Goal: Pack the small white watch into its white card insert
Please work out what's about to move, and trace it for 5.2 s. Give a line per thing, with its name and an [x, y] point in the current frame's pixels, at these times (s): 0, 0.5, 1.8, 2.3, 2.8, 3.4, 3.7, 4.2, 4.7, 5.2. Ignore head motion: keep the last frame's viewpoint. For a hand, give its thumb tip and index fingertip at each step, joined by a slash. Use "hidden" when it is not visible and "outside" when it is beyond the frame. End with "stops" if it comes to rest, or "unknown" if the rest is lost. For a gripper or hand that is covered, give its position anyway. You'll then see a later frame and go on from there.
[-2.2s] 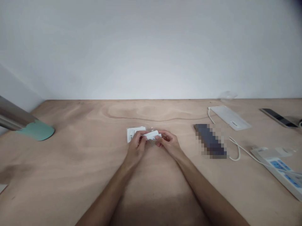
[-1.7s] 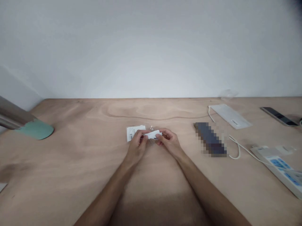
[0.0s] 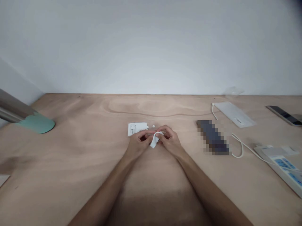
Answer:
small white watch: [156, 139] [155, 140] [154, 138] [154, 139] [154, 139] [155, 141] [154, 140] [152, 142] stops
left hand: [154, 135]/[155, 134] [156, 138]/[155, 135] [154, 137]/[153, 134] [155, 137]/[154, 134] [154, 137]/[154, 135] [154, 136]/[155, 137] [154, 136]/[151, 137] [153, 137]/[149, 137] [150, 138]/[146, 131] [151, 137]/[150, 134]
right hand: [156, 133]/[158, 133] [156, 135]/[157, 133] [156, 133]/[159, 125] [156, 134]/[157, 125] [156, 134]/[157, 125] [155, 135]/[155, 124] [154, 136]/[155, 123] [154, 137]/[154, 124] [152, 138]/[152, 126] [152, 136]/[153, 128]

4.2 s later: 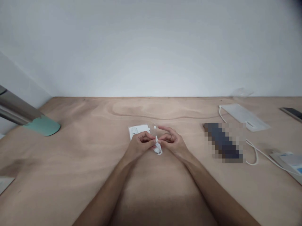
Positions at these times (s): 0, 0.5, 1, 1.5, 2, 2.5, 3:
small white watch: [157, 146] [156, 147] [157, 145] [155, 146] [153, 142] [153, 144] [161, 138]
left hand: [159, 140]/[154, 140] [156, 142]/[151, 134] [156, 141]/[155, 137] [156, 142]/[153, 139] [149, 137]/[147, 131] [141, 137]/[143, 133] [151, 140]/[152, 133]
right hand: [159, 141]/[159, 127] [157, 142]/[157, 129] [158, 140]/[158, 131] [155, 142]/[156, 141] [152, 146]/[155, 142] [151, 150]/[152, 144] [164, 136]/[162, 135]

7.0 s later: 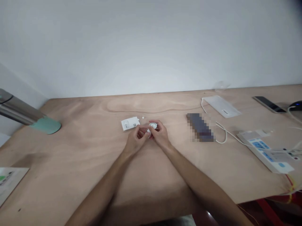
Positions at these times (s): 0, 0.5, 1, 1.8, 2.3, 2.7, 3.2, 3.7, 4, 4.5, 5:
small white watch: [152, 127] [149, 126] [149, 125] [146, 127] [148, 124] [153, 121] [150, 125] [146, 128] hidden hidden hidden
white card insert packet: [130, 123] [130, 123] [130, 123] [130, 123] [131, 122] [136, 125] [141, 129] stops
left hand: [150, 133]/[148, 129] [144, 132]/[144, 127] [143, 129]/[144, 124] [141, 126]/[137, 127] [138, 126]/[132, 115] [141, 129]/[135, 115] [146, 135]/[142, 125] [147, 135]/[143, 131] [145, 135]/[142, 131] [145, 136]/[143, 131] [141, 130]/[142, 128]
right hand: [149, 125]/[149, 122] [151, 130]/[150, 121] [150, 128]/[151, 119] [148, 125]/[149, 122] [154, 122]/[154, 121] [157, 120]/[157, 118] [153, 122]/[156, 120] [149, 125]/[148, 131] [146, 128]/[145, 132] [148, 128]/[149, 120] [148, 129]/[150, 119]

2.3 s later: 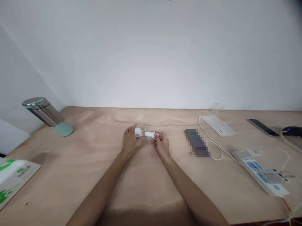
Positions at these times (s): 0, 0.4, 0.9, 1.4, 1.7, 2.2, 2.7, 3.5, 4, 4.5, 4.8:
small white watch: [151, 135] [155, 133] [152, 136] [148, 139] hidden hidden hidden hidden hidden hidden [144, 139]
white card insert packet: [135, 132] [139, 135] [143, 140] [144, 140] [143, 141] [144, 141] [143, 142] [142, 142] [140, 144] [141, 140] [143, 138]
left hand: [141, 136]/[137, 126] [143, 139]/[139, 126] [148, 145]/[145, 135] [148, 145]/[145, 141] [146, 145]/[144, 141] [147, 145]/[145, 141] [144, 140]/[144, 139] [141, 144]/[144, 138] [140, 149]/[143, 138] [141, 142]/[139, 134] [140, 138]/[137, 136]
right hand: [155, 133]/[155, 133] [158, 132]/[158, 130] [155, 134]/[157, 133] [151, 136]/[150, 141] [148, 138]/[147, 142] [150, 139]/[151, 132] [149, 139]/[152, 131] [152, 147]/[144, 137] [150, 146]/[143, 139] [149, 142]/[146, 138] [149, 140]/[149, 139]

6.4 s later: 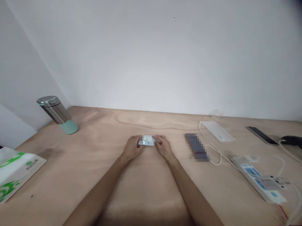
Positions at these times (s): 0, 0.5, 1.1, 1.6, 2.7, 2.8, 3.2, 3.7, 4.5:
left hand: [141, 145]/[144, 137] [142, 140]/[139, 132] [144, 145]/[143, 135] stops

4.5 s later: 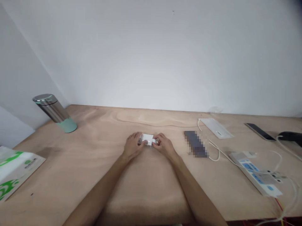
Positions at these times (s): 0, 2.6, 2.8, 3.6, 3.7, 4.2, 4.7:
white card insert packet: [147, 139] [136, 138] [136, 138] [132, 137] stops

